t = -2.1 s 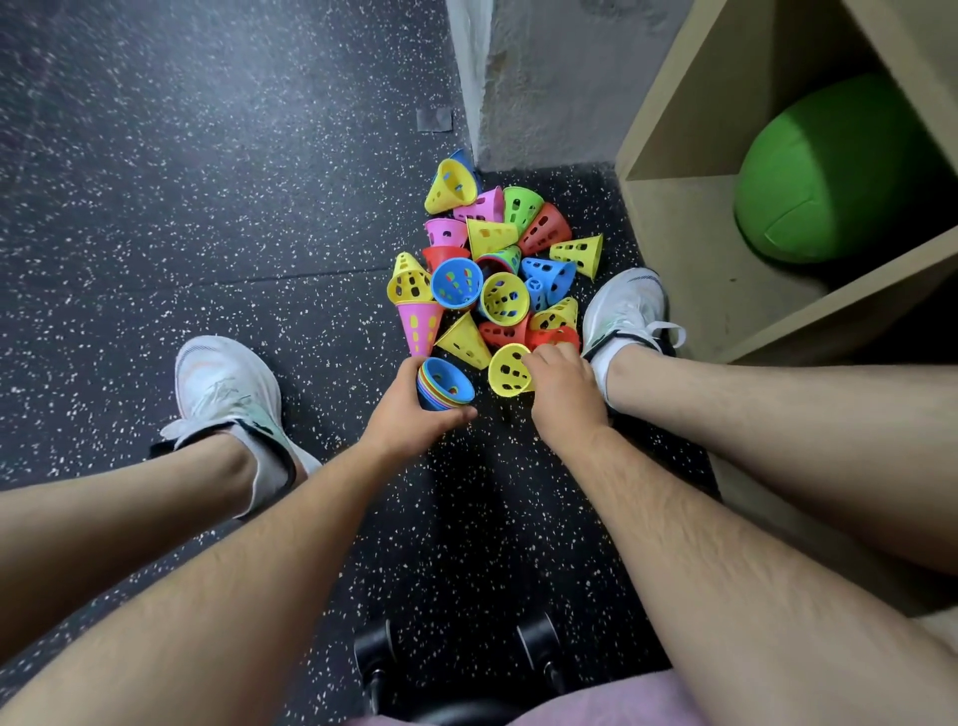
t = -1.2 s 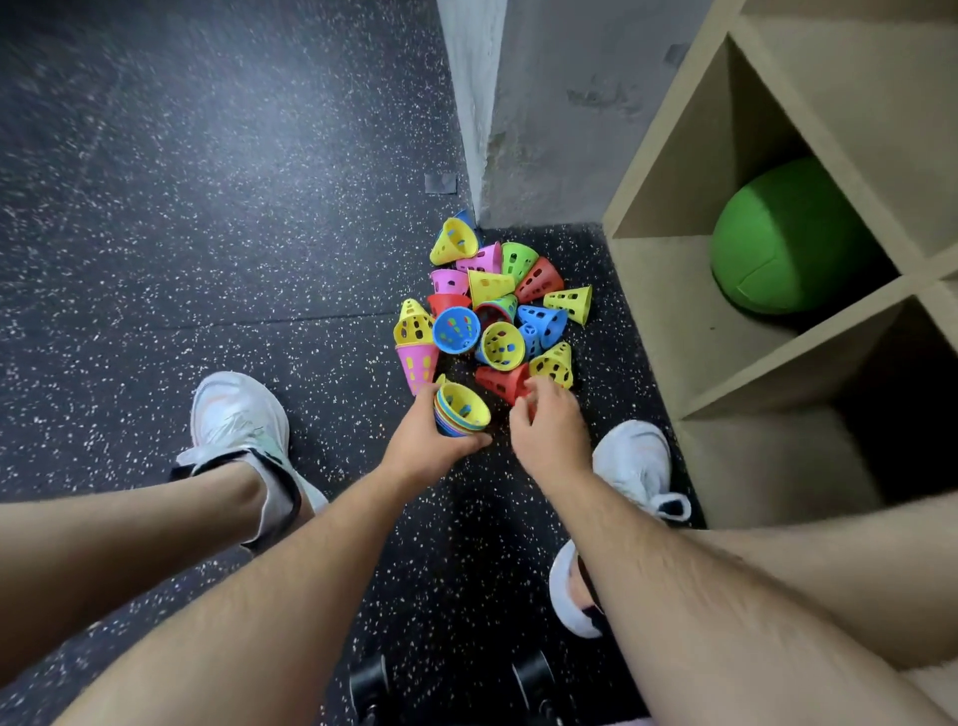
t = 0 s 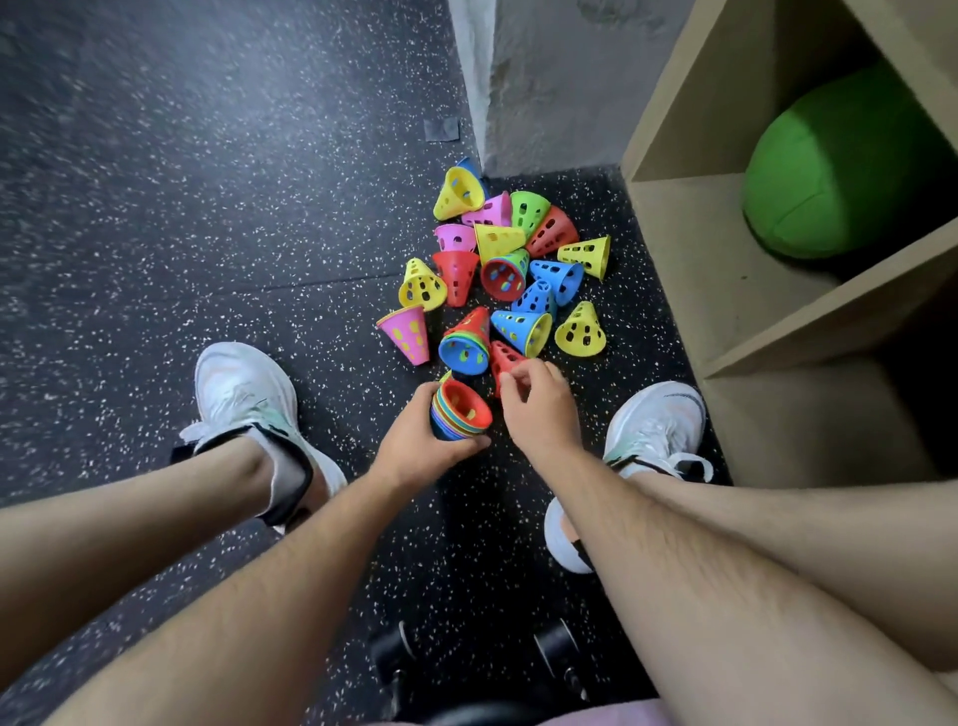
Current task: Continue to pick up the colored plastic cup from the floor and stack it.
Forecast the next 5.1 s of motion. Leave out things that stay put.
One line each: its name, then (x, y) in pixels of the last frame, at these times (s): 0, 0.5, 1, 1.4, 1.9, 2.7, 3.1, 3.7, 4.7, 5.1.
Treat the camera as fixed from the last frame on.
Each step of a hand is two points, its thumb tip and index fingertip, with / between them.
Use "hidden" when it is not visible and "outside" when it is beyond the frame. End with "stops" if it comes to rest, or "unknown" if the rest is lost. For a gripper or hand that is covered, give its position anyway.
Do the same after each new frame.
stack of colored cones with blue tip: (458, 412) (426, 434) (404, 417) (382, 381) (375, 379) (419, 382) (413, 379) (418, 381) (442, 394) (447, 377)
red cone: (464, 404) (434, 427) hidden hidden hidden hidden hidden hidden hidden hidden
yellow cone: (445, 381) (435, 403) (406, 378) (368, 367) (353, 365) hidden hidden hidden hidden hidden
pink cone with yellow inside: (406, 332) (406, 332) (406, 332) (383, 337) (381, 324) (422, 370) (416, 367) hidden hidden hidden
nested red, green and blue cones: (467, 343) (467, 343) (467, 343) (467, 343) (467, 343) (467, 343) (448, 326) (434, 340) (448, 379) hidden
red cone: (506, 361) (506, 361) (506, 361) (506, 361) (506, 361) (506, 361) (506, 361) hidden (501, 369) (472, 345)
left hand: (490, 444)/(456, 394) (452, 468)/(425, 419) (438, 441)/(401, 406) (420, 398)/(380, 378) (409, 388)/(372, 376) (454, 403)/(416, 376) (446, 399)/(410, 373) (454, 402)/(414, 372) (471, 424)/(436, 391) (481, 413)/(447, 367)
right hand: (508, 374)/(509, 379) (443, 401)/(434, 398) (445, 364)/(437, 357) (406, 336)/(379, 311) (390, 305)/(391, 308) (465, 359)/(434, 333) (480, 328)/(455, 318) (458, 334)/(454, 328) (490, 386)/(523, 352) (452, 365)/(465, 317)

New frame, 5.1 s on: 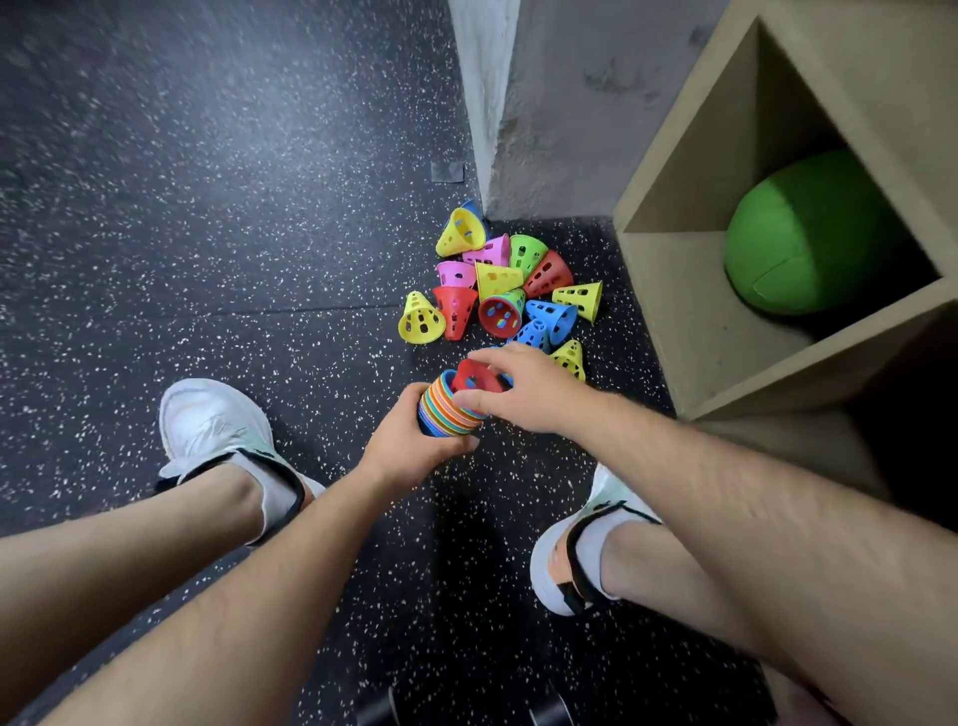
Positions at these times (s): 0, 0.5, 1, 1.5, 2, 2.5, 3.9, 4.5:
stack of colored cones with blue tip: (446, 409) (504, 355) (468, 377) (466, 363) (495, 357) (517, 369) (494, 361) (494, 342)
red cone: (477, 380) (513, 340) (473, 373) (470, 360) hidden hidden hidden hidden
blue cone with yellow inside: (515, 363) (511, 364) (507, 365) (516, 320) (527, 336) (526, 363) hidden hidden
yellow cone: (569, 359) (569, 359) (569, 359) (566, 364) (564, 368) (561, 372) (498, 366) hidden
blue cone: (531, 334) (531, 334) (531, 334) (531, 334) (531, 334) (531, 334) (543, 371) (502, 336)
left hand: (478, 446)/(446, 399) (532, 393)/(495, 341) (493, 407)/(461, 368) (490, 391)/(460, 352) (520, 387)/(498, 341) (536, 400)/(511, 356) (512, 392)/(486, 350) (513, 372)/(487, 337)
right hand: (455, 397)/(467, 352) (554, 355)/(500, 304) (516, 409)/(505, 355) (510, 347)/(534, 302) (523, 339)/(522, 297) (572, 381)/(556, 365) (534, 374)/(549, 352) (540, 304)/(536, 289)

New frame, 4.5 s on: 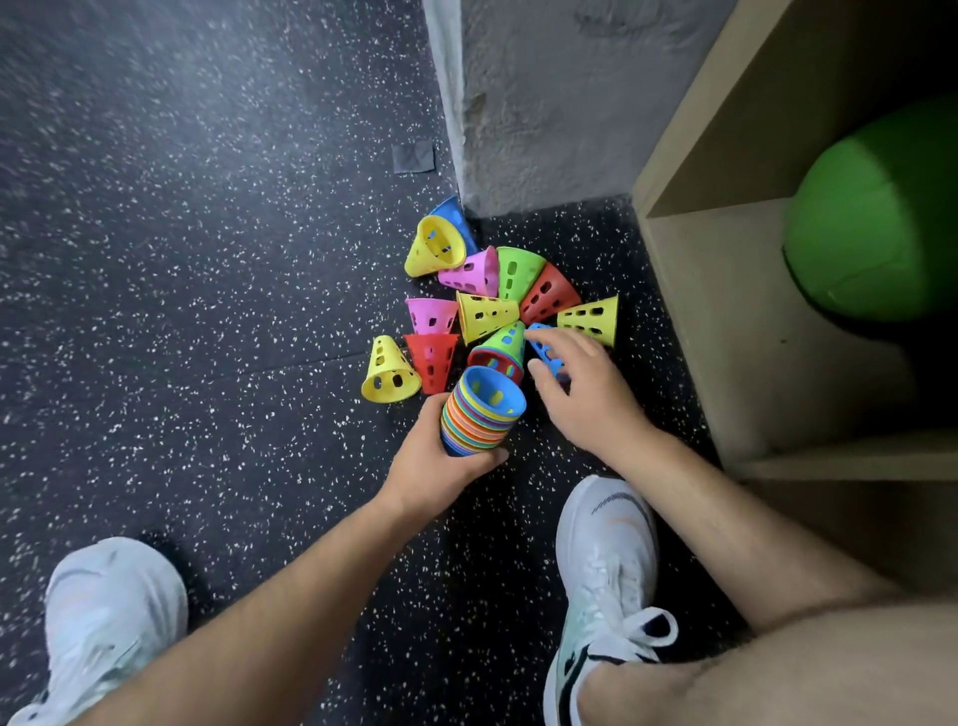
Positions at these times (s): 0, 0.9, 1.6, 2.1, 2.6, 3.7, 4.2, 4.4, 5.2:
stack of colored cones with blue tip: (479, 413) (475, 393) (487, 386) (520, 370) (524, 357) (517, 317) (489, 306) (483, 308) (436, 383)
yellow cone: (591, 319) (591, 319) (591, 319) (591, 315) (605, 296) (527, 299) hidden hidden hidden
red cone: (548, 293) (548, 293) (548, 293) (548, 293) (548, 293) (534, 249) (494, 276) (486, 274) hidden
green cone: (516, 272) (516, 272) (516, 272) (516, 272) (516, 272) (516, 272) (530, 267) (536, 199) (437, 342)
left hand: (505, 455)/(470, 404) (503, 432)/(468, 386) (511, 430)/(474, 384) (538, 417)/(503, 367) (544, 404)/(510, 353) (541, 359)/(504, 318) (520, 348)/(487, 318) (516, 349)/(484, 322) (475, 422)/(437, 389)
right hand: (534, 364)/(529, 338) (534, 349)/(535, 321) (530, 381)/(565, 340) (591, 307)/(609, 280) (608, 294)/(632, 267) (567, 224)/(555, 223) (541, 254)/(538, 256) (563, 187)/(556, 192) (475, 343)/(487, 313)

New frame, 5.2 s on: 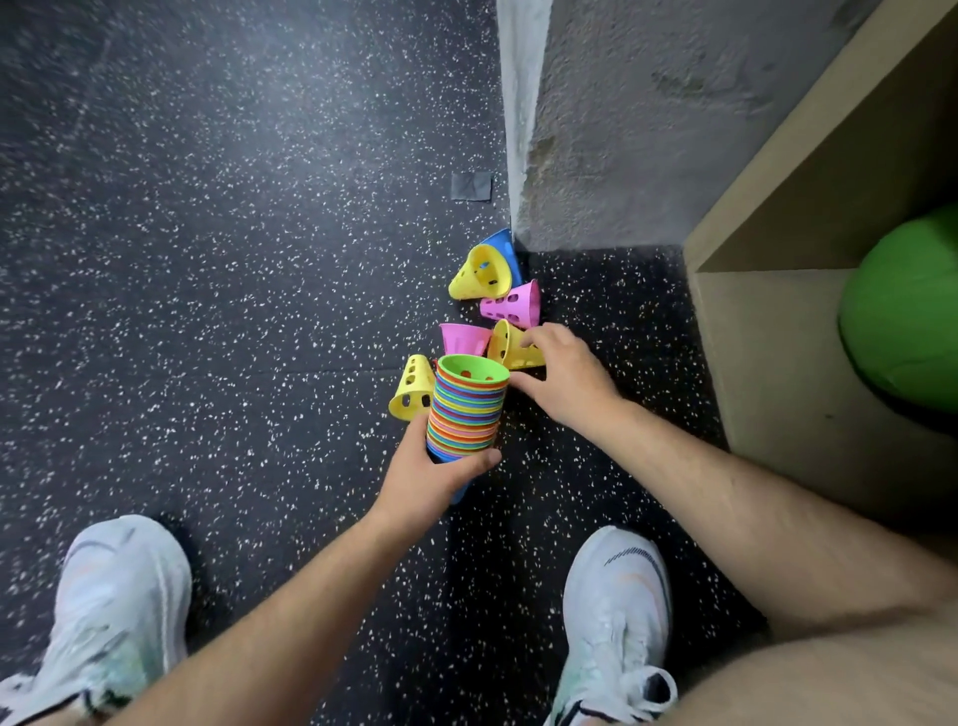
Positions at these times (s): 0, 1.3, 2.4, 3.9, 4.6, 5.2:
stack of colored cones with blue tip: (465, 412) (402, 417) (352, 434) (453, 408) (470, 364) (453, 357)
yellow cone: (513, 346) (404, 373) hidden hidden hidden hidden
pink cone: (464, 340) (450, 352) (357, 389) hidden hidden hidden
yellow cone: (413, 389) hidden (420, 386) (468, 372) hidden hidden
red cone: (456, 380) (456, 380) hidden (527, 352) (485, 326) hidden
pink cone: (513, 305) (513, 305) (513, 305) (513, 305) (514, 307) (467, 318)
left hand: (500, 457)/(466, 418) (434, 461)/(401, 435) (385, 478)/(354, 452) (474, 466)/(441, 427) (491, 420)/(460, 384) (473, 410)/(441, 376)
right hand: (508, 376)/(525, 348) (459, 346)/(462, 343) (450, 401)/(408, 385) (548, 341)/(544, 344) (533, 307)/(533, 308) (513, 272)/(502, 265)

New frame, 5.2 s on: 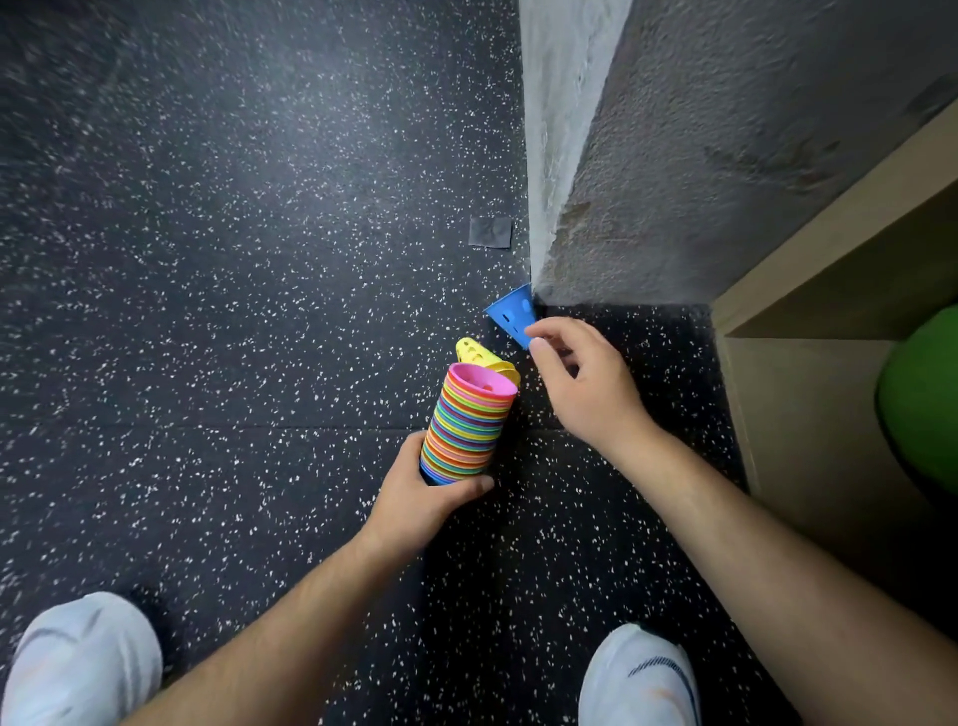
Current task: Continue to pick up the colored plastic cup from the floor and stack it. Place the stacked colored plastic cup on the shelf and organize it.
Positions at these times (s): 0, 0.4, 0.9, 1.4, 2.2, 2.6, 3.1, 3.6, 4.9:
stack of colored cones with blue tip: (467, 425) (435, 432) (425, 439) (448, 423) (477, 417) (540, 412) hidden hidden hidden
pink cone: (484, 380) (451, 385) (439, 374) hidden hidden hidden hidden hidden hidden
yellow cone: (485, 358) (485, 358) (484, 343) (463, 356) (491, 367) hidden hidden hidden hidden
blue cone: (515, 314) (515, 314) (515, 314) (515, 314) (541, 304) (568, 352) hidden hidden hidden
left hand: (488, 489)/(453, 444) (465, 493)/(427, 451) (456, 497)/(418, 454) (474, 481)/(437, 440) (497, 483)/(463, 442) (547, 481)/(518, 435) unknown
right hand: (540, 345)/(528, 335) (501, 408)/(480, 398) (512, 361)/(508, 351) (510, 342)/(489, 323) (573, 301)/(573, 295) (575, 428)/(562, 350) unknown

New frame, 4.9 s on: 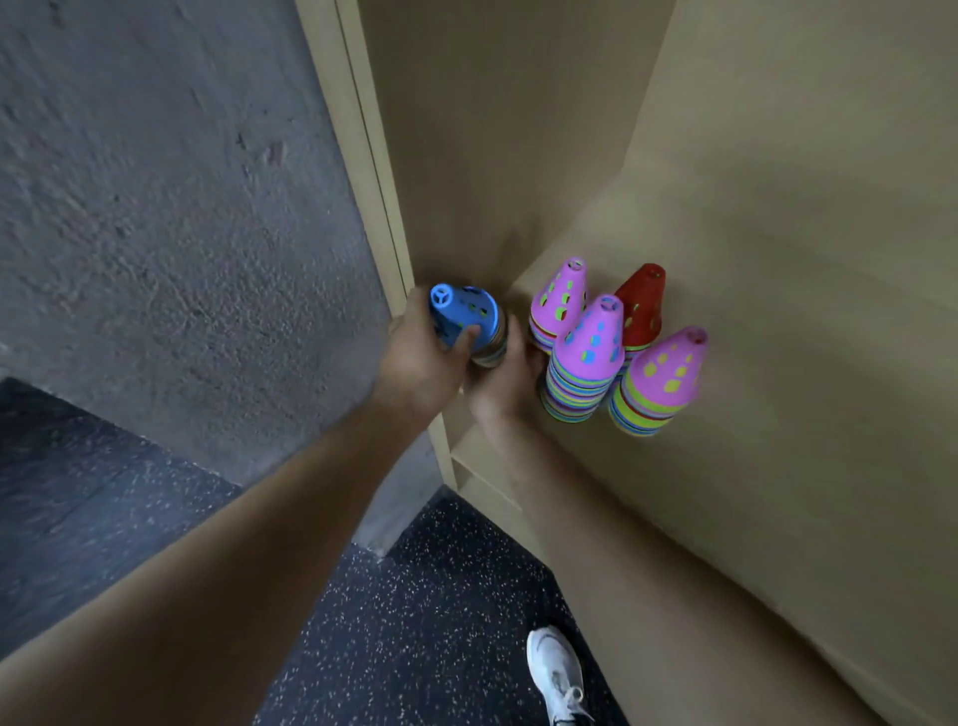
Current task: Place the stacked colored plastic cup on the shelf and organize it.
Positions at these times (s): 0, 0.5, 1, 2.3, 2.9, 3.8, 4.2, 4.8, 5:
stack of colored cones with blue tip: (470, 320) (507, 282) (546, 287) stops
pink-topped cone stack with blue-green stripes: (584, 361) (584, 361) (584, 361) (553, 367) (562, 134) (538, 204) (538, 204) (538, 204) hidden
pink-topped cone stack with yellow stripes: (659, 383) (659, 383) (659, 383) (659, 383) (659, 383) (655, 380) (655, 398) (625, 343) (606, 173)
left hand: (475, 327)/(447, 307) (508, 278)/(482, 271) (497, 327)/(485, 293) (551, 352)/(531, 321) (584, 74)/(565, 10) (681, 366)/(663, 324) (689, 400)/(682, 347) (683, 301)/(688, 261) (692, 47)/outside

